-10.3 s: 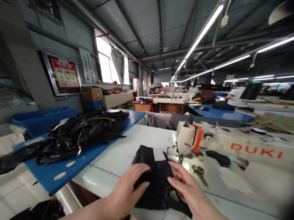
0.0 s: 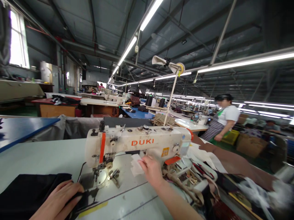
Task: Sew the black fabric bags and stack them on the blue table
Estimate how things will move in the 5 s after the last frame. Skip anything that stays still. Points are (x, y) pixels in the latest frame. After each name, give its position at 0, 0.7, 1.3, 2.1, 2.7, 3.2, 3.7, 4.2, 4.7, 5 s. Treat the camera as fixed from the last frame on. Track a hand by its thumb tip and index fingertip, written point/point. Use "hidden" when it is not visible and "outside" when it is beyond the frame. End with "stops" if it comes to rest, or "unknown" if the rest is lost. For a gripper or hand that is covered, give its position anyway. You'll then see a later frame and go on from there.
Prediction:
black fabric zipper bag: (39, 194) (21, 207) (16, 208) (31, 204) (33, 203) (35, 203) (35, 199) (35, 199) (22, 210) (30, 207)
white label: (137, 164) (120, 178) (91, 195) hidden hidden hidden hidden hidden hidden hidden
left hand: (76, 195)/(84, 188) (78, 194)/(80, 198) (75, 194)/(75, 199) (87, 191)/(84, 197) (88, 191)/(85, 196) (90, 191)/(86, 196) (89, 192)/(89, 191) (92, 191)/(89, 198) (81, 206)/(95, 194) (83, 204)/(93, 195)
right hand: (140, 160)/(142, 165) (120, 178)/(122, 185) (98, 198)/(91, 192) (99, 202)/(94, 209) (101, 202)/(94, 209) (102, 200)/(97, 208) (100, 200)/(93, 208) (101, 202)/(94, 209) (100, 203)/(94, 208) (99, 204)/(97, 207)

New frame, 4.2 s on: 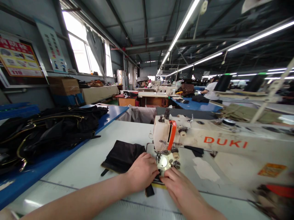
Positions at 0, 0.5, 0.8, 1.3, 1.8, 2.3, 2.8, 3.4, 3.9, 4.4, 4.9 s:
black fabric zipper bag: (126, 158) (123, 162) (125, 161) (126, 160) (127, 158) (130, 152) (130, 152) (131, 152) (131, 152) (132, 150) (131, 150)
left hand: (159, 171)/(156, 175) (152, 179)/(162, 175) (153, 178)/(159, 175) (154, 178)/(160, 175) (155, 173)/(159, 169) (155, 167)/(159, 164) (156, 166)/(159, 164) (158, 168)/(159, 164) (157, 168)/(160, 163) (157, 162)/(159, 159) (156, 162)/(159, 158)
right hand: (166, 185)/(161, 187) (166, 186)/(161, 187) (165, 186)/(163, 187) (165, 183)/(161, 186) (164, 175)/(159, 178) (164, 169)/(159, 170) (164, 169)/(160, 172) (164, 170)/(160, 171) (164, 168)/(161, 170) (166, 168)/(161, 168) (167, 168)/(162, 171)

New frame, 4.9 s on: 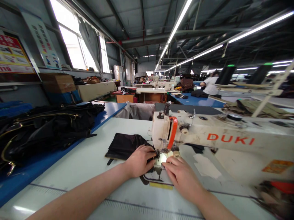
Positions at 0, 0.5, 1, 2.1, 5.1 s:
black fabric zipper bag: (129, 149) (118, 177) (112, 178) (109, 202) hidden
left hand: (155, 162)/(158, 157) (114, 205)/(121, 189) (86, 197)/(91, 196) outside unknown
right hand: (167, 168)/(162, 170) (161, 178)/(154, 175) (141, 186)/(137, 190) (127, 205)/(123, 209) unknown

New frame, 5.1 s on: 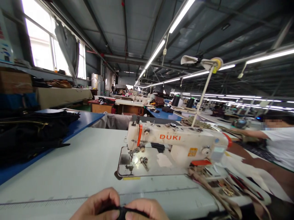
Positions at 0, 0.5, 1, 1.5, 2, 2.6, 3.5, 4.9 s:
black fabric zipper bag: hidden (94, 213) outside (90, 180) (95, 178) (101, 173) (108, 169) (109, 165)
white label: hidden hidden outside hidden hidden hidden hidden (117, 155)

